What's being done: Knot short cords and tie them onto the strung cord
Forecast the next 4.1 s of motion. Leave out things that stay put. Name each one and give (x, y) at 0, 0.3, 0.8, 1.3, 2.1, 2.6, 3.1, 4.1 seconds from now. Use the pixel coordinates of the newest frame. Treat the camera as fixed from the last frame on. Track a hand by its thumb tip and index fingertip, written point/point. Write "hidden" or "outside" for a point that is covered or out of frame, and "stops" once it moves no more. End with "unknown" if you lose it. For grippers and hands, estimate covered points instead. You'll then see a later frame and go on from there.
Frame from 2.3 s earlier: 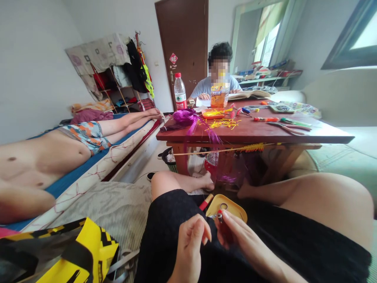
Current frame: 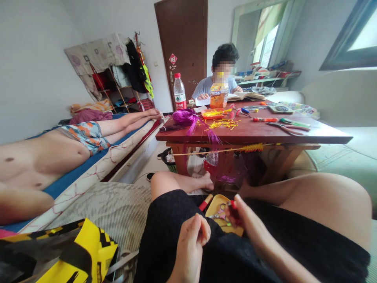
red lighter: (232, 207) (234, 214) (237, 228) stops
short yellow cord: hidden hidden hidden hidden (214, 244) (224, 213) (226, 233) (230, 222)
thin purple thread: hidden hidden (207, 219) (205, 217) (214, 224) (220, 229) (222, 234) hidden
left hand: (199, 212)/(204, 241) (201, 212)/(205, 240) (198, 213)/(205, 238) (196, 212)/(203, 234) (190, 208)/(198, 231) (217, 220)/(220, 223) (226, 230)/(224, 240) (228, 232)/(224, 240)
right hand: (236, 196)/(229, 216) (240, 226)/(238, 228) (237, 127)/(234, 126) (229, 123)/(228, 118) (217, 248)/(212, 255) (238, 227)/(228, 222) (237, 225)/(235, 233) (223, 231)/(225, 237)

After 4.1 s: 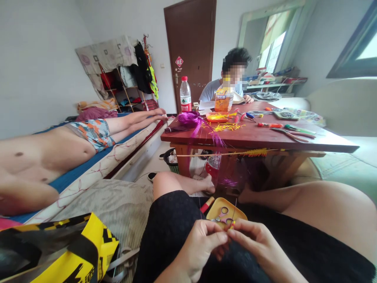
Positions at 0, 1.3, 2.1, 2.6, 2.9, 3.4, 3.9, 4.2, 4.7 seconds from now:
short yellow cord: (233, 224) (222, 225) (223, 217) (224, 212) (221, 205) (221, 202) (222, 199) (221, 201) (228, 204)
left hand: (231, 234)/(226, 241) (227, 234)/(227, 240) (229, 233)/(232, 234) (228, 216)/(229, 223) (222, 214)/(227, 221) (226, 216)/(231, 223) (226, 203)/(223, 207) (228, 205)/(228, 213) (226, 209)/(232, 213)
right hand: (226, 232)/(227, 238) (242, 248)/(224, 235) (246, 239)/(227, 238) (227, 209)/(225, 217) (222, 205)/(222, 212) (218, 196)/(221, 202) (232, 216)/(224, 213) (226, 203)/(221, 207) (222, 197)/(227, 202)

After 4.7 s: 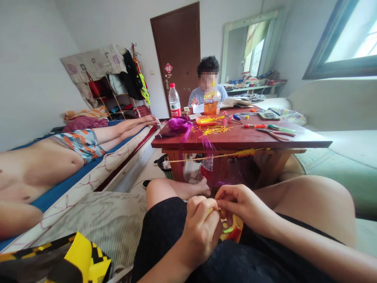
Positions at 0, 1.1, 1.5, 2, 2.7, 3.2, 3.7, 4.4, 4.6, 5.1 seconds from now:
short yellow cord: (219, 210) (217, 205) (219, 208) (222, 211) (223, 209) hidden hidden (222, 215) (220, 212) (226, 229)
left hand: (217, 215)/(223, 219) (218, 209)/(222, 218) (222, 213)/(224, 222) (223, 215)/(225, 225) (228, 215)/(222, 219) (221, 219)/(228, 226) (227, 218)/(226, 227) (227, 222)/(221, 224) (222, 220)/(226, 229) (228, 229)/(223, 232)
right hand: (213, 203)/(218, 208) (217, 202)/(219, 211) (220, 204)/(218, 207) (223, 206)/(223, 217) (232, 229)/(222, 227) (215, 196)/(220, 207) (224, 212)/(222, 223) (234, 234)/(222, 235) (220, 208)/(221, 219) (234, 242)/(226, 249)

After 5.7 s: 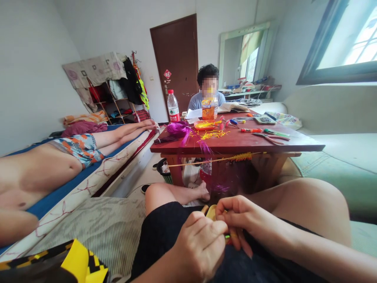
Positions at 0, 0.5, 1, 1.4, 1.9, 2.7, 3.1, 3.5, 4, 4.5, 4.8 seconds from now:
short yellow cord: (218, 218) (214, 209) (216, 226) (217, 239) (218, 240) (217, 238) (216, 237) (216, 235) (217, 235) (220, 228) (219, 229)
left hand: (221, 241)/(231, 245) (217, 221)/(222, 225) (213, 230)/(219, 229) (214, 239)/(218, 241) (213, 237)/(220, 242) (214, 241)/(218, 247) (214, 241)/(215, 249) (214, 239)/(218, 245) (214, 235)/(217, 239) (220, 229)/(222, 234) (223, 234)/(219, 236)
right hand: (212, 214)/(220, 226) (221, 218)/(219, 227) (217, 230)/(221, 237) (217, 237)/(224, 243) (218, 238)/(224, 247) (217, 239)/(222, 247) (214, 240)/(220, 245) (217, 240)/(221, 248) (218, 240)/(221, 247) (219, 226)/(220, 233) (220, 227)/(219, 234)

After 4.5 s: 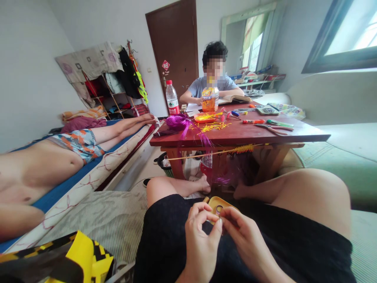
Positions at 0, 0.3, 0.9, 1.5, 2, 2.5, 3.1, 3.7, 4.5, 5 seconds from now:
short yellow cord: (220, 219) (218, 219) (217, 228) (218, 228) (216, 227) (218, 229) (219, 228) (219, 222) stops
left hand: (219, 219)/(221, 224) (222, 224)/(219, 226) (220, 237)/(216, 232) (224, 239)/(211, 216) (223, 245)/(214, 220) (224, 235)/(218, 225) (221, 215)/(215, 218) (217, 220)/(222, 231) (216, 212)/(218, 220) (217, 218)/(221, 228)
right hand: (219, 216)/(219, 223) (219, 217)/(218, 224) (221, 229)/(219, 239) (221, 227)/(219, 236) (222, 230)/(219, 241) (221, 229)/(221, 239) (222, 232)/(228, 239) (224, 222)/(219, 228) (222, 221)/(219, 229) (220, 220)/(219, 229)

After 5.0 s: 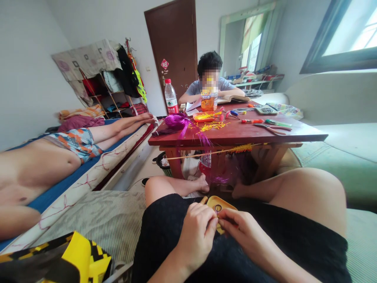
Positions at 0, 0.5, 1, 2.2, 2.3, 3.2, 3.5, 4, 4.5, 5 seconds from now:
right hand: (219, 220)/(218, 229) (217, 217)/(222, 229) (218, 220)/(217, 227) (213, 227)/(217, 239) (212, 227)/(217, 240) (221, 226)/(219, 232) (222, 227)/(220, 234) (223, 223)/(218, 225) (221, 233)/(217, 242) (223, 231)/(226, 245)

